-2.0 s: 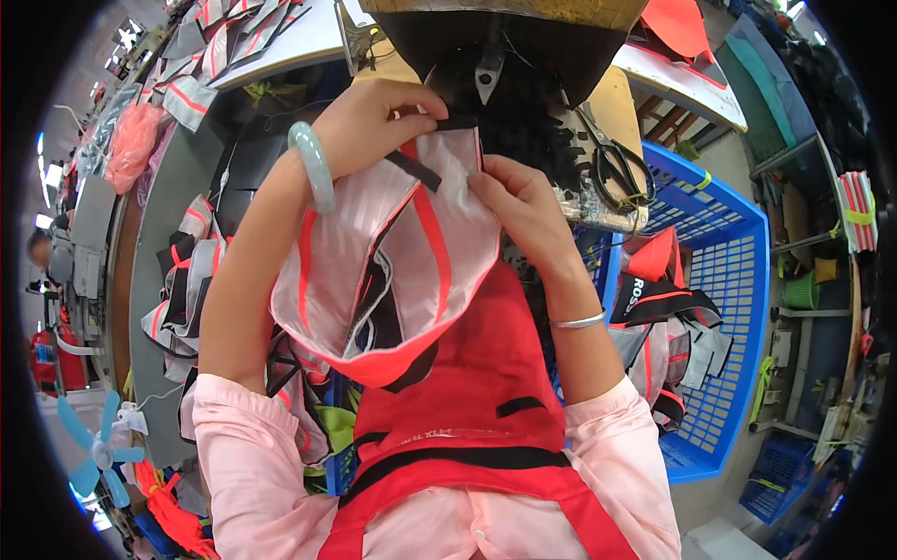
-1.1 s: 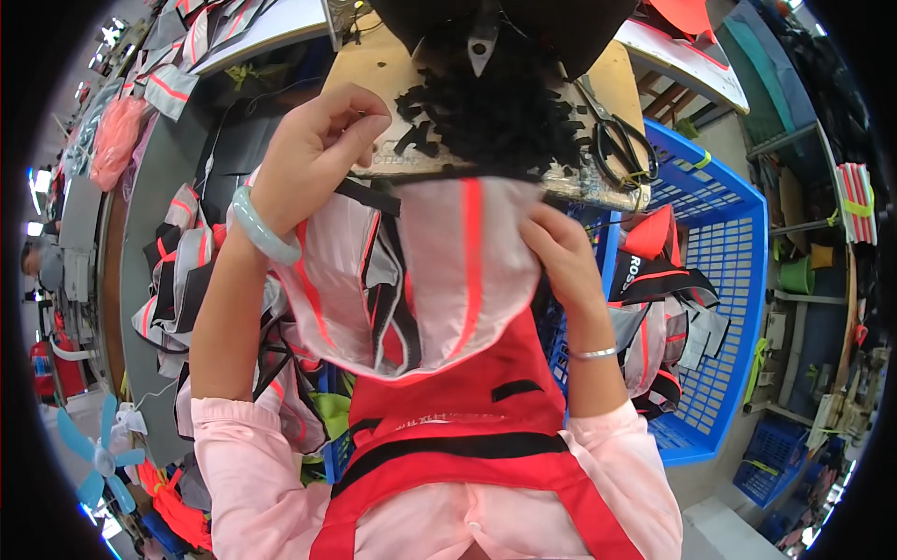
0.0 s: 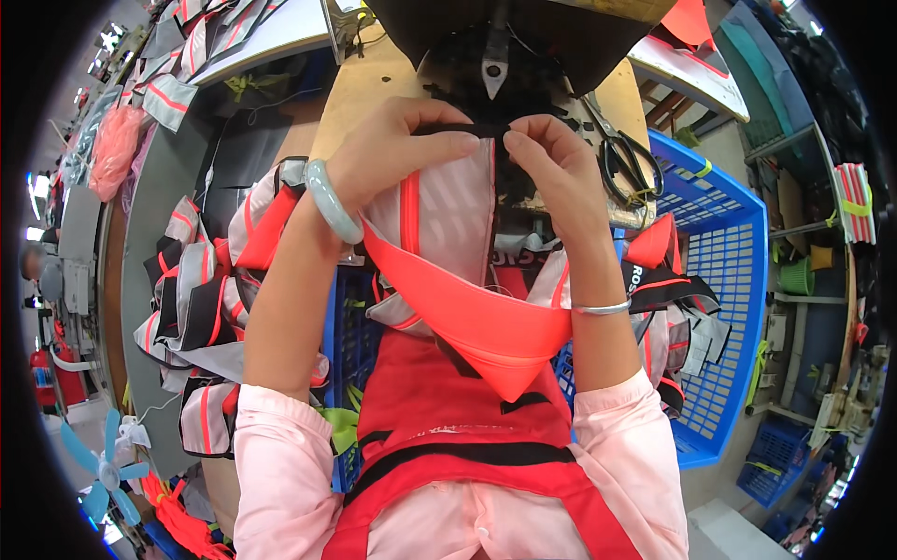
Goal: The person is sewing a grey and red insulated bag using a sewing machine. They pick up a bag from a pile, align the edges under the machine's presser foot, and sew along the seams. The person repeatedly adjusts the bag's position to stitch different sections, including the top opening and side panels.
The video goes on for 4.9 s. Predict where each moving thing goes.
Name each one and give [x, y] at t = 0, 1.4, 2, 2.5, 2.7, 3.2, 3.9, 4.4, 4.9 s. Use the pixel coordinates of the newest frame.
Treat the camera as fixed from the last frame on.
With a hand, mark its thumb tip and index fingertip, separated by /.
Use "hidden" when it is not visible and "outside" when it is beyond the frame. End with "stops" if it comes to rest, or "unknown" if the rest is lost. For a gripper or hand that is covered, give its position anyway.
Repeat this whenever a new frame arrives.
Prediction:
grey, red and black bag piece: [455, 259] [450, 253] [488, 319] [499, 299] [490, 280] [492, 232] [483, 258] [463, 330] [439, 279]
left hand: [469, 148]/[467, 136] [456, 128]/[463, 117] [506, 265]/[502, 255] [470, 227]/[478, 225] [455, 150]/[463, 153] [448, 102]/[457, 105] [445, 167]/[454, 171] [475, 238]/[467, 207] [471, 157]/[461, 137]
right hand: [510, 136]/[507, 136] [540, 126]/[536, 116] [529, 287]/[549, 225] [532, 232]/[525, 225] [521, 166]/[515, 167] [510, 114]/[505, 123] [529, 196]/[515, 196] [515, 272]/[508, 261] [518, 132]/[511, 142]

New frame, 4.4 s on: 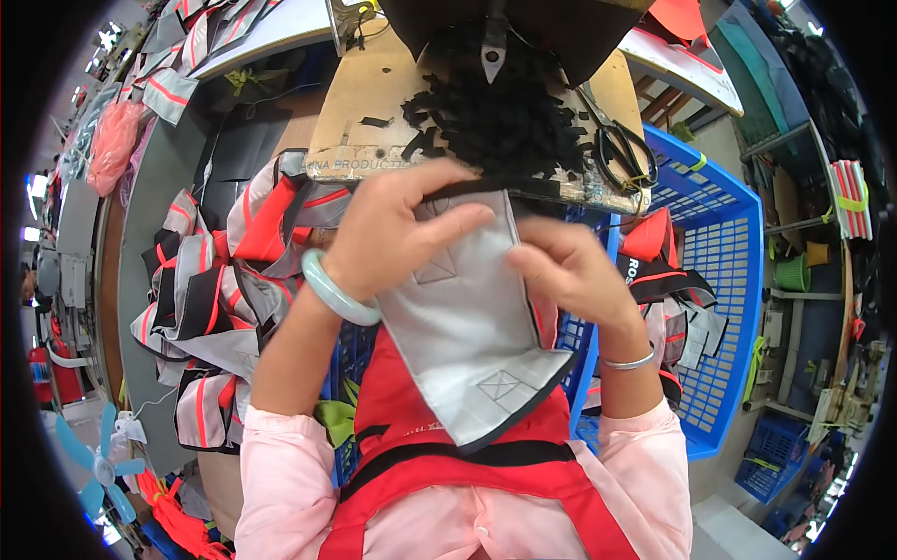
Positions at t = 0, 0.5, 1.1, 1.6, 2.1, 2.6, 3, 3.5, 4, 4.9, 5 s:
grey, red and black bag piece: [462, 308] [438, 259] [432, 236] [446, 237] [512, 322] [495, 342] [460, 276] [453, 225] [460, 221] [462, 270] [463, 256]
left hand: [474, 216]/[466, 187] [470, 139]/[460, 123] [460, 103]/[462, 105] [449, 119]/[453, 115] [445, 238]/[441, 247] [455, 265]/[455, 258] [436, 128]/[445, 137] [443, 75]/[452, 85] [413, 81]/[428, 82] [473, 179]/[473, 168] [465, 166]/[464, 156]
right hand: [514, 249]/[506, 241] [515, 116]/[508, 126] [508, 91]/[501, 104] [529, 117]/[546, 94] [562, 239]/[577, 195] [507, 265]/[512, 242] [518, 153]/[515, 151] [513, 103]/[511, 108] [565, 114]/[563, 115] [508, 162]/[505, 162] [504, 152]/[503, 152]

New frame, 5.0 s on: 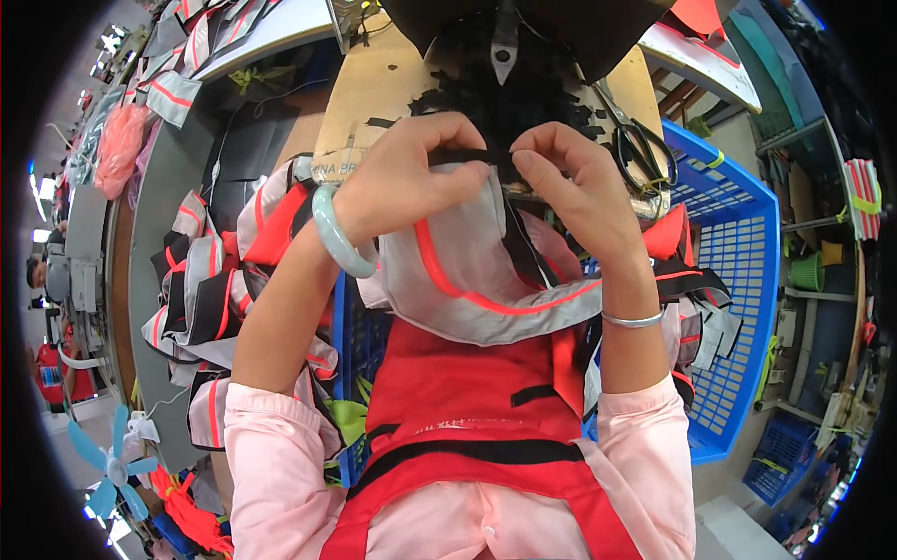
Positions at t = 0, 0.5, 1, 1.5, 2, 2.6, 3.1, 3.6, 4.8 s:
grey, red and black bag piece: [476, 266] [476, 235] [474, 224] [477, 229] [528, 328] [520, 332] [542, 275] [537, 227] [555, 223]
grey, red and black bag piece: hidden hidden hidden hidden [430, 295] [419, 372] [416, 327] [394, 285] [389, 255]
left hand: [479, 172]/[478, 159] [482, 115]/[481, 104] [481, 97]/[484, 88] [482, 128]/[483, 116] [426, 367]/[431, 352] [487, 321]/[486, 297] [473, 226]/[471, 234] [492, 102]/[479, 138] [420, 62]/[421, 86]
right hand: [521, 157]/[519, 156] [527, 101]/[522, 107] [526, 86]/[517, 91] [554, 117]/[553, 97] [497, 416]/[519, 403] [512, 323]/[517, 295] [537, 225]/[530, 217] [539, 127]/[530, 133] [577, 125]/[564, 127]

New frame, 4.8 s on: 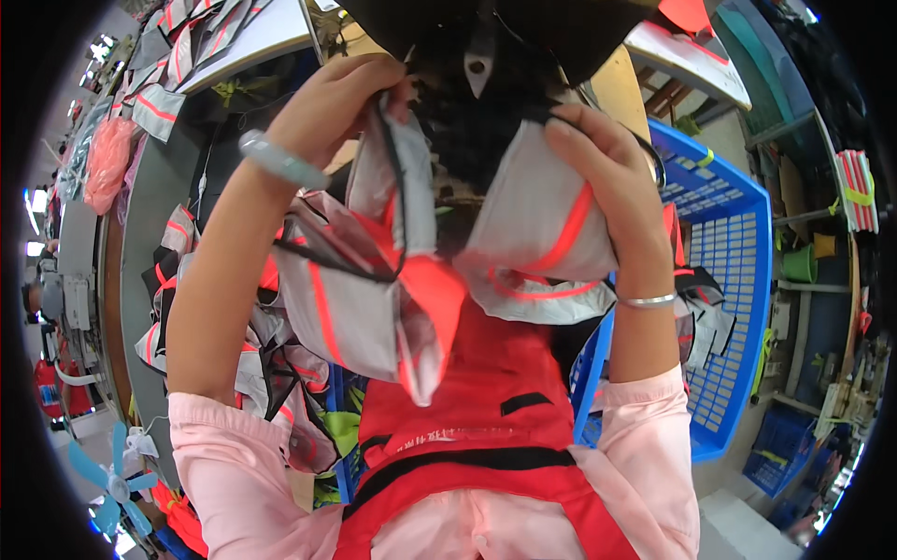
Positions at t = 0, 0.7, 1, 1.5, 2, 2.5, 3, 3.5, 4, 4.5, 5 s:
grey, red and black bag piece: [540, 231] [664, 306] stops
grey, red and black bag piece: [371, 273] [363, 348] [370, 325] [394, 342] [423, 353] [424, 270] [426, 239] [430, 227] [424, 234] [472, 305] [433, 362]
left hand: [392, 75]/[394, 100] [468, 376]/[470, 372] [473, 392]/[469, 382] [463, 434]/[485, 411] [428, 311]/[422, 304] [456, 185]/[440, 180] [461, 131]/[455, 124] [455, 109]/[454, 106] [439, 126]/[447, 118] [443, 290]/[449, 270] [460, 337]/[449, 316]
right hand: [557, 136]/[544, 137] [775, 352]/[792, 309] [492, 344]/[482, 304] [434, 390]/[394, 379] [442, 304]/[424, 295] [503, 155]/[495, 146] [508, 119]/[503, 125] [509, 97]/[502, 106] [542, 119]/[536, 107] [569, 277]/[559, 248] [475, 348]/[484, 322]

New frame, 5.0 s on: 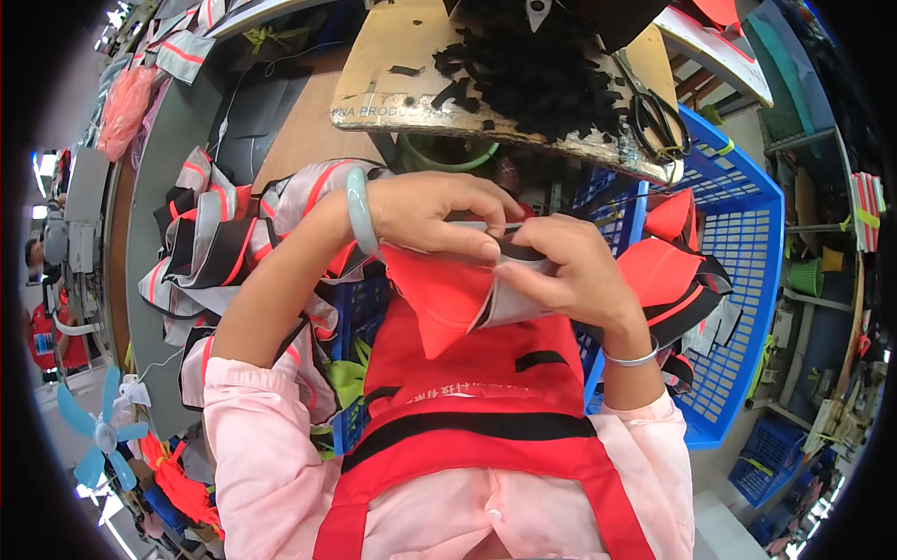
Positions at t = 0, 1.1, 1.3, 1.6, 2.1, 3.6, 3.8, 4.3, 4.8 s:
grey, red and black bag piece: [462, 287] [451, 190] [437, 174] [442, 151] [441, 137] [499, 183] [490, 171] [490, 150] [485, 139]
left hand: [497, 256]/[486, 237] [458, 49]/[471, 62] [447, 40]/[461, 58] [429, 41]/[450, 54] [420, 40]/[443, 49] [516, 121]/[514, 107] [514, 88]/[507, 79] [507, 55]/[506, 55] [503, 43]/[505, 44]
right hand: [510, 269]/[519, 246] [547, 87]/[538, 99] [537, 72]/[532, 84] [544, 62]/[535, 75] [545, 52]/[533, 64] [556, 106]/[552, 105] [549, 85]/[548, 88] [548, 58]/[541, 64] [565, 45]/[554, 46]

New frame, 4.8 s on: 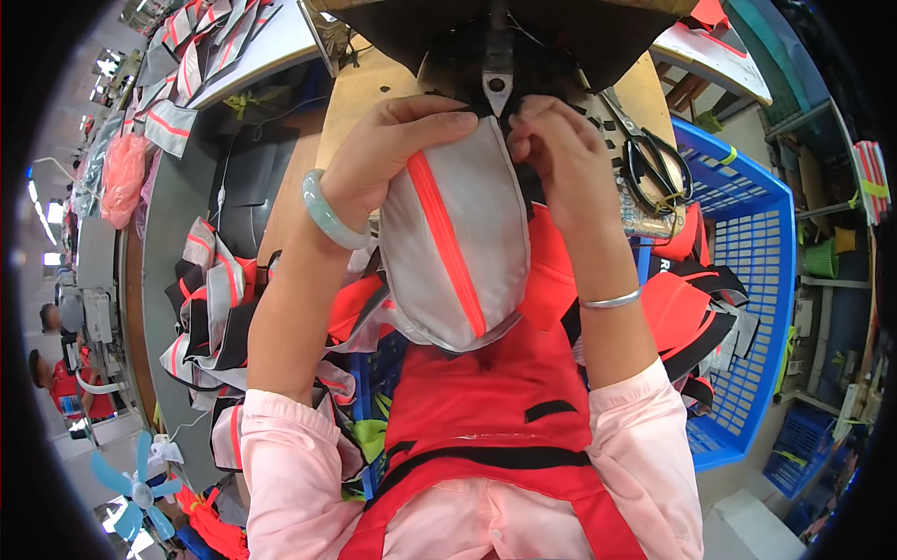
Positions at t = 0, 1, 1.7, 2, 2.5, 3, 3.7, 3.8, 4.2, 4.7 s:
grey, red and black bag piece: [462, 238] [504, 353] [474, 273] [466, 255] [470, 247] [465, 324] [468, 286] [469, 285] [475, 277] [540, 266]
left hand: [466, 124]/[472, 116] [512, 290]/[518, 268] [459, 159]/[462, 153] [458, 129]/[461, 123] [441, 106]/[451, 105] [486, 188]/[484, 169] [478, 134]/[472, 128] [478, 132]/[475, 125] [474, 118]/[477, 112] [514, 236]/[520, 217]
right hand: [537, 112]/[526, 111] [517, 312]/[542, 277] [530, 172]/[528, 172] [525, 140]/[520, 144] [533, 120]/[526, 121] [529, 171]/[523, 165] [521, 120]/[511, 130] [521, 119]/[510, 126] [527, 110]/[515, 112] [455, 307]/[448, 289]

